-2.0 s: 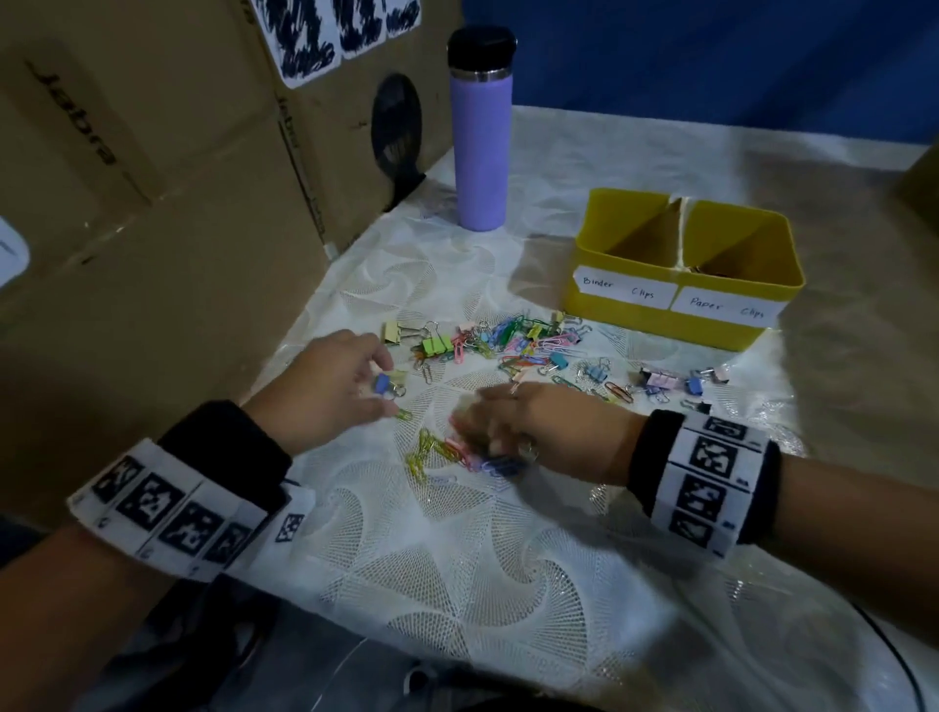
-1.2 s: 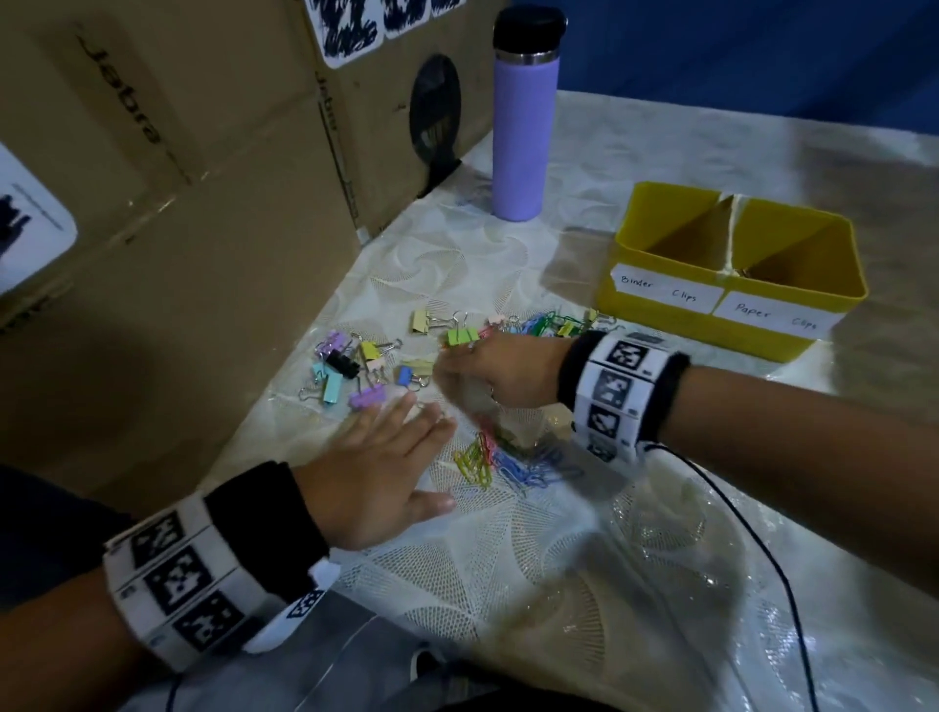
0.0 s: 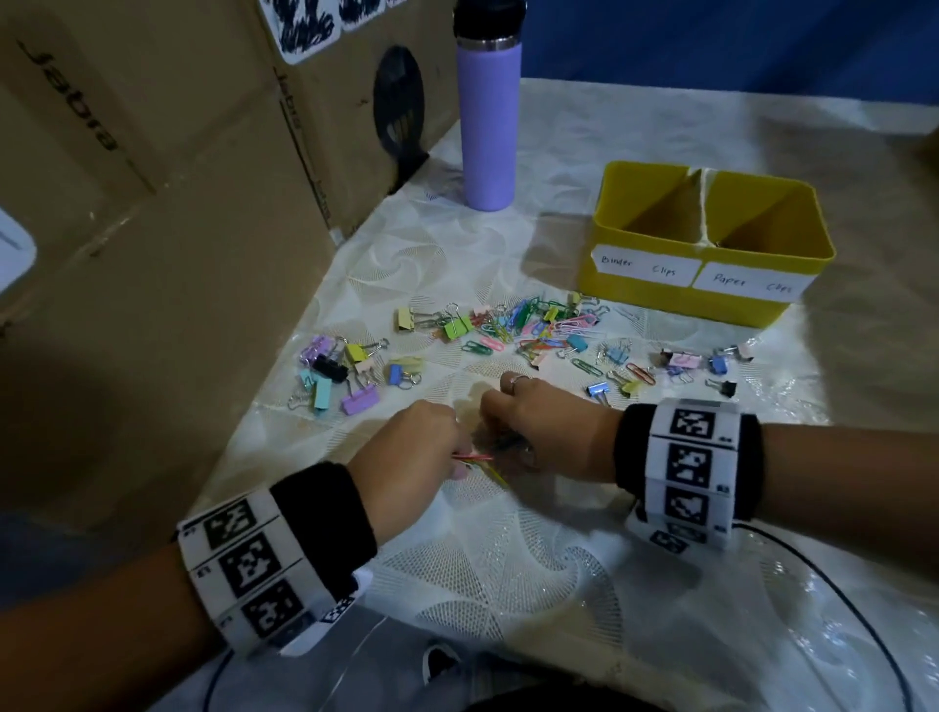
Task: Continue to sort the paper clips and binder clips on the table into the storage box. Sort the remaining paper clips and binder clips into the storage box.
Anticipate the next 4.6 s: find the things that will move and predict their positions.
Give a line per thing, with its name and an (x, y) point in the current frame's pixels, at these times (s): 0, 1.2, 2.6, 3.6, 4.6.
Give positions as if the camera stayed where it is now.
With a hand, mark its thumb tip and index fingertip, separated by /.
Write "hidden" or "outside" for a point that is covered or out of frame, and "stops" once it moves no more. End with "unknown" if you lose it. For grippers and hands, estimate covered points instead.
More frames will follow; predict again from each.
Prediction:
small bunch of colorful paper clips: (484, 458) (738, 228) hidden hidden hidden
left hand: (475, 466)/(466, 452) (722, 210)/(718, 200) (473, 474)/(487, 474) (477, 502)/(451, 507) (665, 307)/(675, 309)
right hand: (506, 450)/(492, 415) (785, 215)/(763, 205) (604, 442)/(577, 439) (566, 503)/(577, 507) (730, 325)/(719, 328)

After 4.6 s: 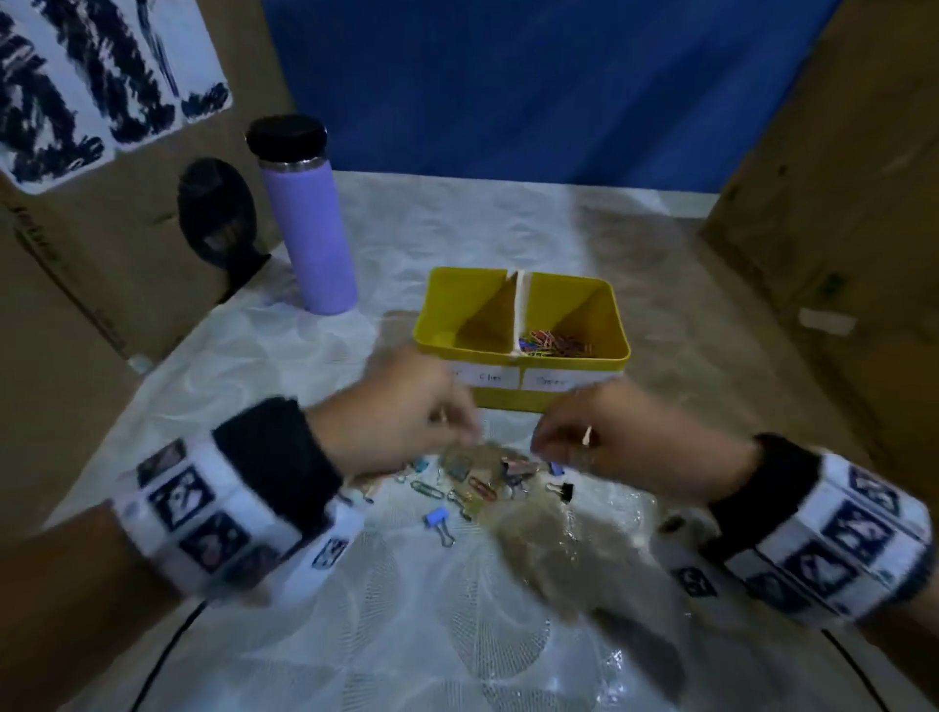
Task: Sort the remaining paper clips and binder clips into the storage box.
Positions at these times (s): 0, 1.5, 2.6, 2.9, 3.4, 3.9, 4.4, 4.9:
large bunch of colorful paper clips: hidden (393, 453) (362, 445) (369, 459) stops
handful of mixed paper clips: hidden hidden hidden hidden hidden (275, 467) (313, 452) (330, 446)
teal binder clip: (413, 464) (413, 464) (411, 467) (416, 492) (409, 515) (402, 540) (393, 570) (393, 570)
green binder clip: hidden hidden hidden hidden (237, 482) (139, 463) stops
left hand: (478, 432)/(490, 430) (429, 421)/(423, 413) (329, 441)/(331, 426) (311, 466)/(298, 452) (275, 451)/(266, 450) (227, 400)/(240, 402) (193, 486)/(204, 481) (259, 476)/(247, 473)
right hand: (539, 445)/(533, 446) (534, 501)/(515, 512) (417, 460)/(409, 442) (421, 491)/(417, 467) (364, 559)/(367, 555) (300, 448)/(281, 433) (312, 436)/(303, 439) (327, 436)/(328, 442)

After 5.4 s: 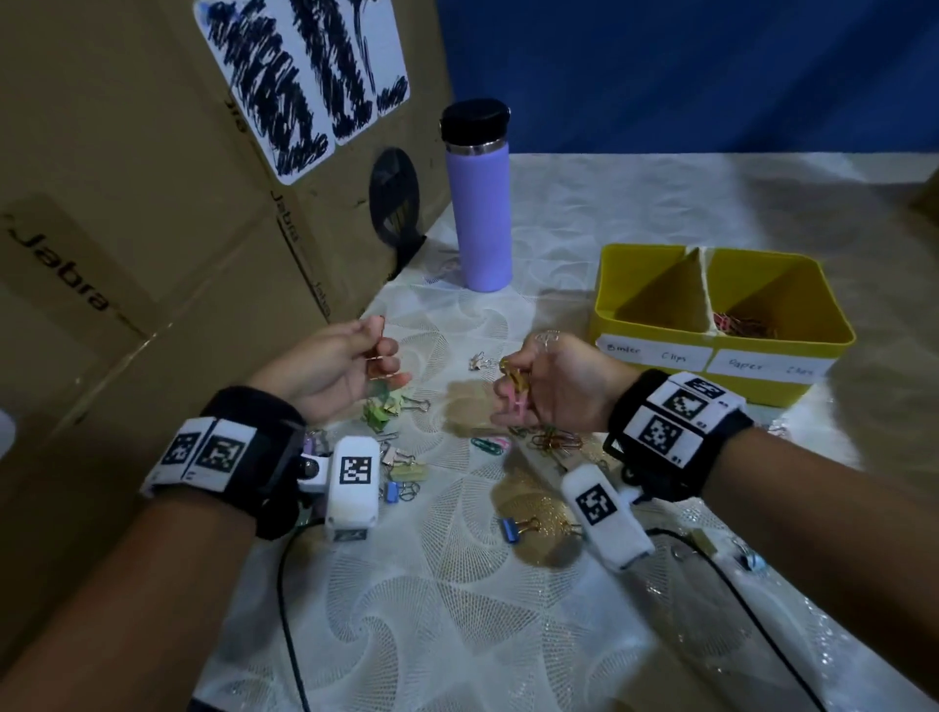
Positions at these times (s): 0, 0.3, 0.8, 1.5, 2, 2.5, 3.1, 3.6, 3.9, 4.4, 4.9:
large bunch of colorful paper clips: (549, 437) (549, 437) (549, 437) (549, 437) (549, 437) (532, 411) (541, 426) (591, 438) stops
handful of mixed paper clips: (518, 386) (572, 370) (661, 344) (783, 308) hidden hidden hidden hidden hidden hidden hidden
left hand: (383, 319)/(385, 333) (419, 404)/(407, 402) (381, 428)/(369, 441) (756, 260)/(749, 282) (550, 393)/(548, 387) (507, 432)/(506, 397) (496, 449)/(508, 413) (522, 446)/(510, 440) (585, 485)/(585, 463) (555, 456)/(569, 441) (535, 428)/(556, 431)
right hand: (506, 367)/(514, 369) (490, 421)/(489, 420) (490, 434)/(497, 431) (796, 206)/(774, 264) (667, 352)/(651, 366) (555, 405)/(559, 394) (584, 408)/(568, 399) (659, 413)/(630, 415) (640, 422)/(607, 408) (645, 424)/(609, 415) (662, 436)/(648, 427)

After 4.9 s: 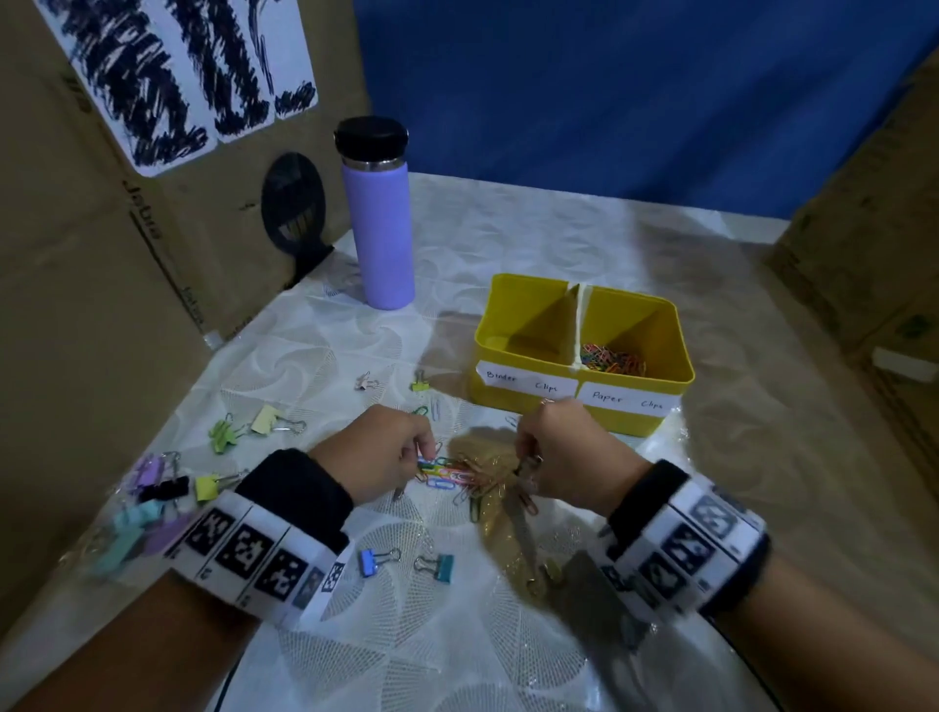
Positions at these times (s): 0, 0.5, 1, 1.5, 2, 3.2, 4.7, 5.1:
large bunch of colorful paper clips: (458, 473) (458, 473) (458, 473) (451, 481) (445, 489) (437, 484) (610, 360) (610, 360)
few blue and green paper clips: hidden hidden hidden hidden hidden hidden (424, 493) (447, 482)
left hand: (409, 454)/(431, 457) (340, 422)/(357, 414) (345, 501)/(338, 487) (303, 482)/(302, 455) (371, 442)/(423, 405) (410, 482)/(411, 455) (375, 505)/(377, 483) (468, 511)/(438, 456)
right hand: (528, 464)/(518, 454) (523, 485)/(497, 469) (466, 558)/(450, 564) (386, 493)/(366, 488) (484, 470)/(440, 455) (480, 490)/(453, 454) (498, 477)/(485, 468) (485, 472)/(442, 422)

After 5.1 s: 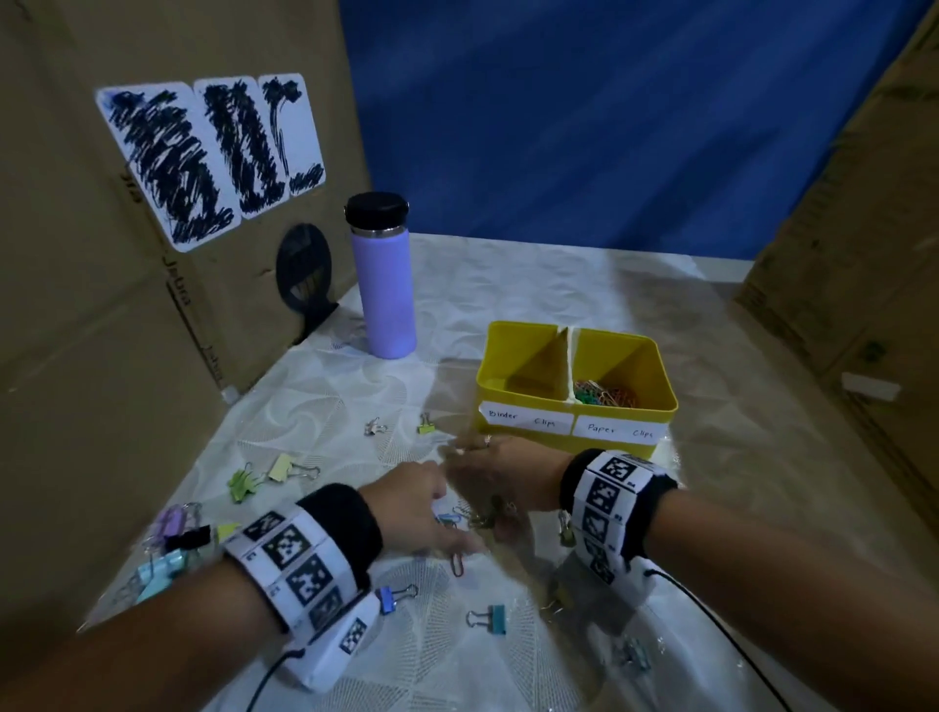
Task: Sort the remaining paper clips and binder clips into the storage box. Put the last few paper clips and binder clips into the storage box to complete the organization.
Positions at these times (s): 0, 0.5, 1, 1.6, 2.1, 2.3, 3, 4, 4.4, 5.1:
few blue and green paper clips: (458, 518) (447, 532) (445, 534) (609, 379) hidden hidden hidden hidden hidden hidden
left hand: (479, 543)/(448, 494) (435, 530)/(433, 517) (438, 528)/(435, 518) (638, 346)/(606, 348) (434, 545)/(399, 530) (414, 546)/(388, 542) (448, 542)/(441, 551) (458, 451)/(429, 442) (426, 429)/(413, 447) (442, 433)/(432, 431)
right hand: (492, 507)/(450, 461) (503, 497)/(481, 502) (498, 529)/(497, 525) (651, 352)/(646, 360) (529, 521)/(534, 528) (515, 531)/(523, 524) (495, 527)/(486, 524) (474, 534)/(490, 531) (484, 534)/(489, 530) (605, 345)/(600, 342)

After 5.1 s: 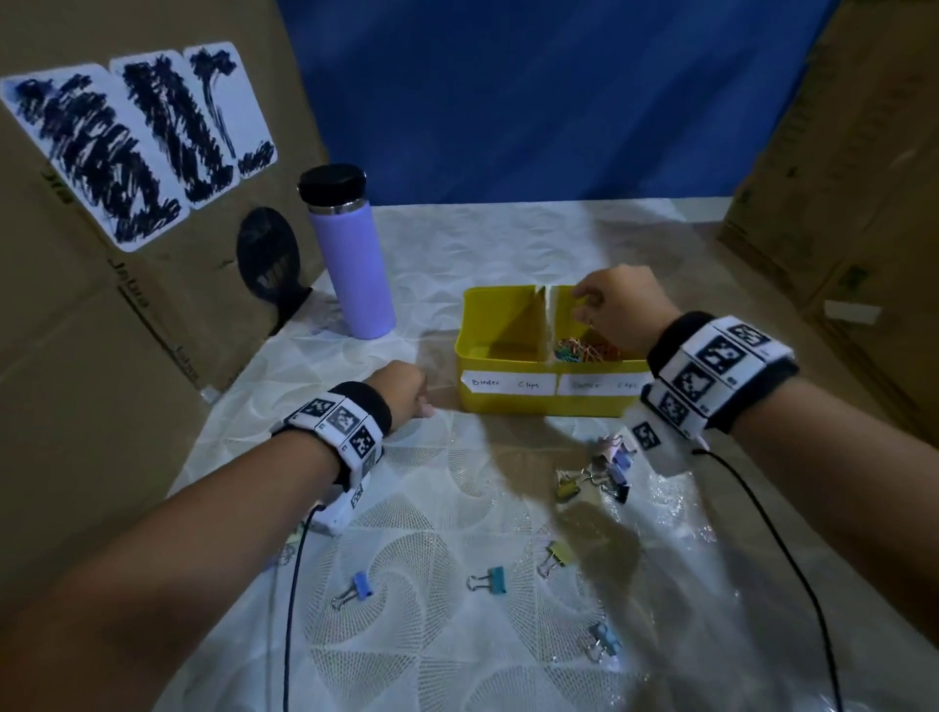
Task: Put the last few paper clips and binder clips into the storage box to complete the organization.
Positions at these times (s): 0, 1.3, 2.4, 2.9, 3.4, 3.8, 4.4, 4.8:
blue binder clip: (361, 586) (361, 586) hidden (380, 607) (458, 616) hidden hidden hidden
teal binder clip: (496, 580) (496, 580) (496, 580) (482, 614) hidden hidden hidden hidden
bunch of pink and blue binder clips: (613, 460) (634, 472) (614, 482) (598, 484) (583, 486) (544, 333) (496, 351) (496, 351)
left hand: (429, 407)/(419, 407) (561, 584)/(594, 563) (479, 608)/(502, 555) (462, 630)/(494, 571) (462, 599)/(472, 579) (501, 331)/(500, 332) (332, 435)/(323, 413) (315, 492)/(308, 463)
right hand: (581, 300)/(576, 298) (632, 468)/(619, 449) (613, 485)/(568, 443) (584, 505)/(557, 504) (592, 490)/(570, 496) (536, 319)/(541, 320) (600, 518)/(588, 508) (464, 457)/(445, 452)

